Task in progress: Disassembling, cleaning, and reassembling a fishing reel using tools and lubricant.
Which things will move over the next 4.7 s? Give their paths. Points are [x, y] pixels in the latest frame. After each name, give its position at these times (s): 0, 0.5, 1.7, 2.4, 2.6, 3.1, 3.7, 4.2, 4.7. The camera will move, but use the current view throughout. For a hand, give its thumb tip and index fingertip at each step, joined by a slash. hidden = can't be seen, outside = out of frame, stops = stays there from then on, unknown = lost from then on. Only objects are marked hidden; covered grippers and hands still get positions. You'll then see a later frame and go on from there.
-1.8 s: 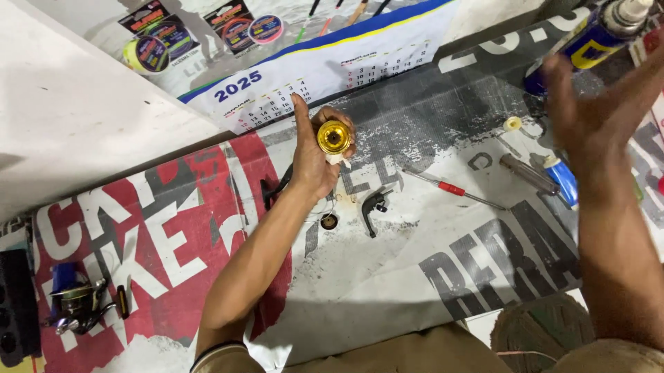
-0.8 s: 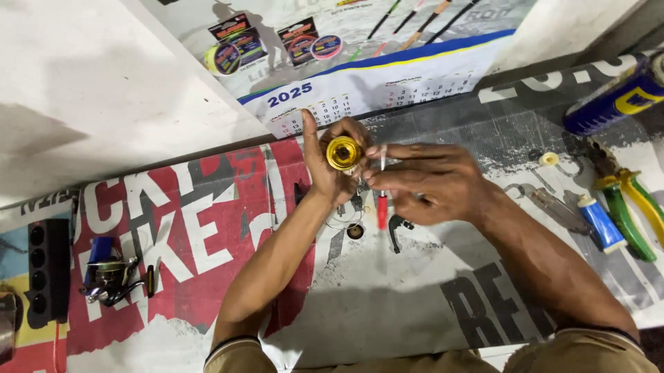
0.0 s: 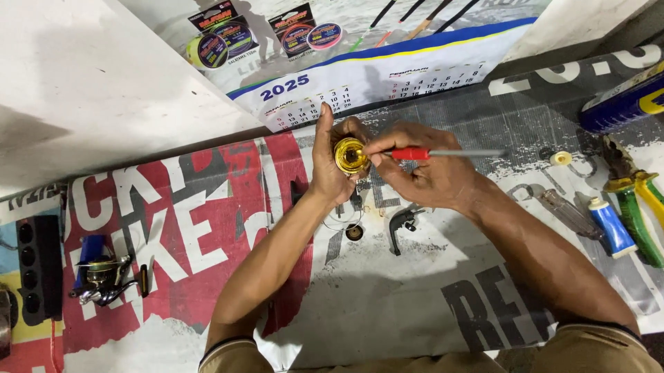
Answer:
red-handled screwdriver: [412, 153] [410, 168] [409, 176] [411, 174] [411, 176] [413, 174] [406, 188] [409, 185] [437, 169]
left hand: [318, 112]/[359, 145] [324, 114]/[360, 145] [324, 116]/[354, 142] [322, 117]/[358, 148] [318, 119]/[358, 149] [320, 120]/[357, 151] [322, 121]/[362, 154] [318, 121]/[357, 155] [336, 122]/[359, 130]
right hand: [379, 156]/[371, 151] [379, 167]/[374, 171] [377, 172]/[373, 172] [380, 167]/[373, 169] [379, 168]/[373, 169] [376, 169]/[375, 175] [369, 178]/[373, 186] [375, 178]/[374, 180] [386, 166]/[387, 161]

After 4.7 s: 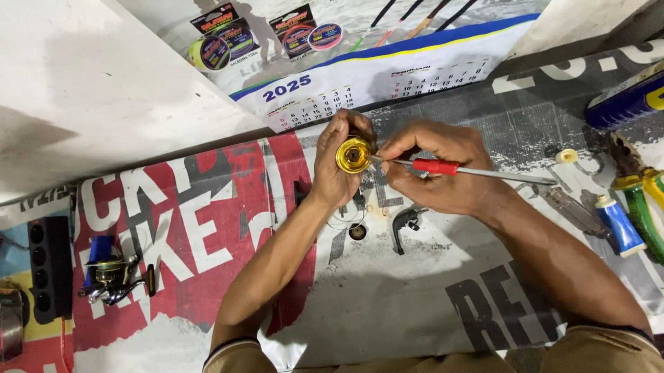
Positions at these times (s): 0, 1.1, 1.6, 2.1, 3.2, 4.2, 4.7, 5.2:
red-handled screwdriver: [436, 167] [415, 206] [410, 188] [409, 185] [412, 185] [407, 188] [403, 191] [402, 191]
left hand: [338, 121]/[360, 129] [348, 130]/[377, 144] [349, 135]/[370, 147] [350, 132]/[369, 147] [351, 136]/[368, 156] [353, 139]/[372, 156] [356, 139]/[374, 156] [352, 138]/[368, 155]
right hand: [387, 164]/[388, 160] [384, 180]/[394, 194] [383, 174]/[386, 183] [382, 178]/[387, 186] [377, 167]/[382, 175] [378, 173]/[381, 181] [378, 172]/[381, 185] [383, 177]/[380, 184]

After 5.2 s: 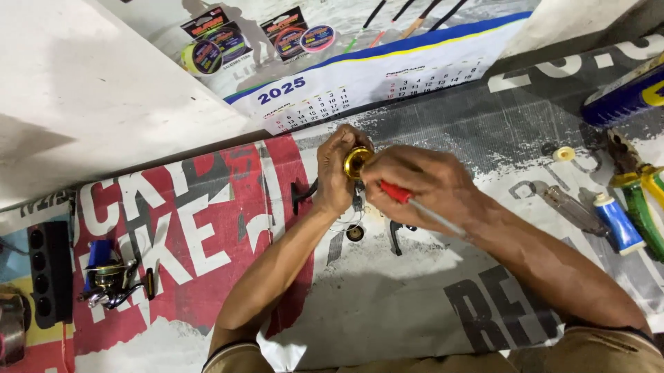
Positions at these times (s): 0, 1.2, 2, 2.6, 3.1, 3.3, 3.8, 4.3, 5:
fishing reel with gold spool: [357, 166] [347, 173] [352, 171] [352, 173] [342, 158] stops
red-handled screwdriver: [396, 193] [406, 182] [419, 155] [418, 147] [422, 161] [412, 167] [410, 170] [391, 189] [400, 184]
left hand: [347, 140]/[363, 156] [347, 142]/[360, 156] [356, 146]/[358, 163] [361, 143]/[355, 163] [340, 131]/[355, 148] [340, 125]/[359, 144] [315, 131]/[337, 132] [318, 132]/[337, 137] [322, 133]/[344, 139]
right hand: [378, 179]/[374, 186] [369, 178]/[371, 177] [367, 170]/[367, 160] [370, 169]/[368, 164] [381, 163]/[367, 156] [376, 168]/[371, 162] [368, 162]/[363, 157] [362, 177]/[356, 164] [369, 167]/[364, 166]

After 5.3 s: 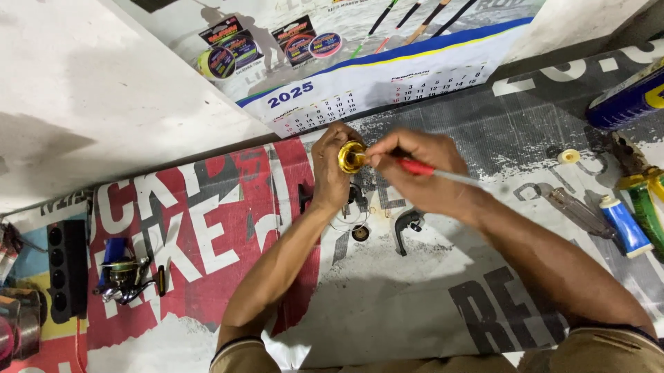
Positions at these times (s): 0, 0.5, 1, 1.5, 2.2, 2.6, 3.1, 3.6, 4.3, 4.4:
fishing reel with gold spool: [352, 161] [357, 166] [362, 166] [358, 163] [362, 156] [364, 171] [364, 160] stops
red-handled screwdriver: [417, 167] [424, 162] [411, 188] [413, 182] [435, 172] [424, 194] [415, 200] [418, 188] [412, 189] [411, 182]
left hand: [341, 134]/[359, 148] [358, 139]/[369, 153] [360, 137]/[372, 158] [355, 136]/[371, 152] [358, 167]/[365, 105] [347, 135]/[386, 157] [338, 133]/[377, 145] [347, 138]/[376, 147] stops
right hand: [384, 163]/[375, 160] [387, 163]/[380, 160] [383, 179]/[384, 180] [382, 166]/[385, 182] [388, 158]/[383, 155] [387, 181]/[377, 182] [382, 181]/[382, 188] [381, 176]/[386, 184] [388, 178]/[386, 178] [381, 175]/[379, 174]

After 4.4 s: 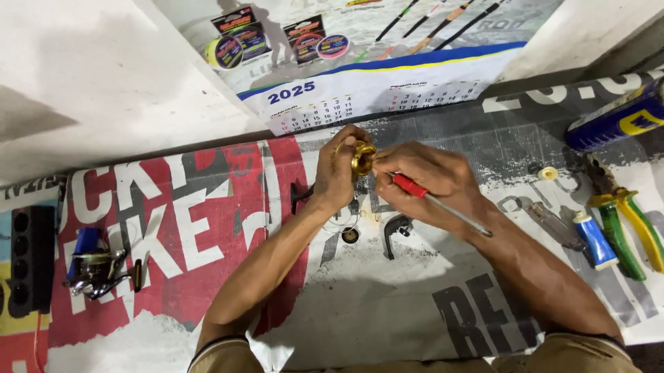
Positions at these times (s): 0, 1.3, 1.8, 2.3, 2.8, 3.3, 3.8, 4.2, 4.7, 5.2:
fishing reel with gold spool: [362, 162] [358, 173] [357, 167] [359, 167] [359, 168] [359, 168] [338, 164] [339, 165] [346, 168] [347, 167]
red-handled screwdriver: [409, 185] [395, 216] [400, 202] [398, 199] [400, 201] [405, 190] [455, 136] [419, 157] [402, 182] [400, 192]
left hand: [349, 137]/[371, 148] [355, 150]/[368, 161] [351, 148]/[364, 159] [355, 147]/[370, 161] [353, 147]/[367, 160] [352, 144]/[369, 161] [333, 141]/[356, 151] [334, 142]/[355, 152] [341, 144]/[359, 156] [342, 145]/[358, 158]
right hand: [381, 177]/[378, 176] [367, 194]/[372, 203] [375, 183]/[371, 188] [373, 176]/[368, 185] [379, 184]/[382, 191] [373, 177]/[378, 180] [399, 149]/[406, 130] [379, 171]/[380, 161] [368, 173]/[368, 170] [373, 185]/[372, 179]

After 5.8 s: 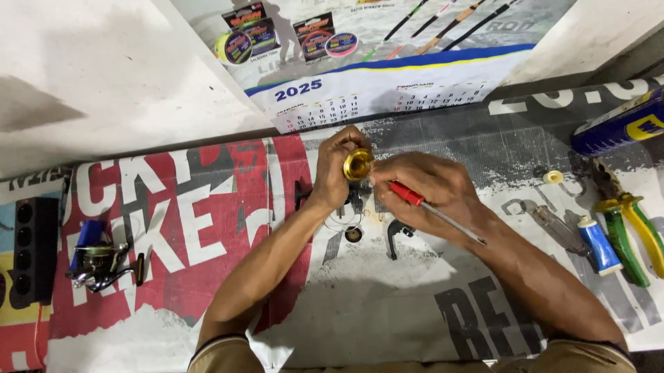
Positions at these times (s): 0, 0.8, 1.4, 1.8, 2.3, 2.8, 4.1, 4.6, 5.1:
left hand: [351, 144]/[364, 160] [356, 146]/[371, 163] [353, 147]/[370, 164] [352, 145]/[366, 162] [354, 147]/[370, 162] [354, 145]/[369, 161] [357, 151]/[373, 169] [360, 151]/[375, 169] [356, 148]/[375, 163]

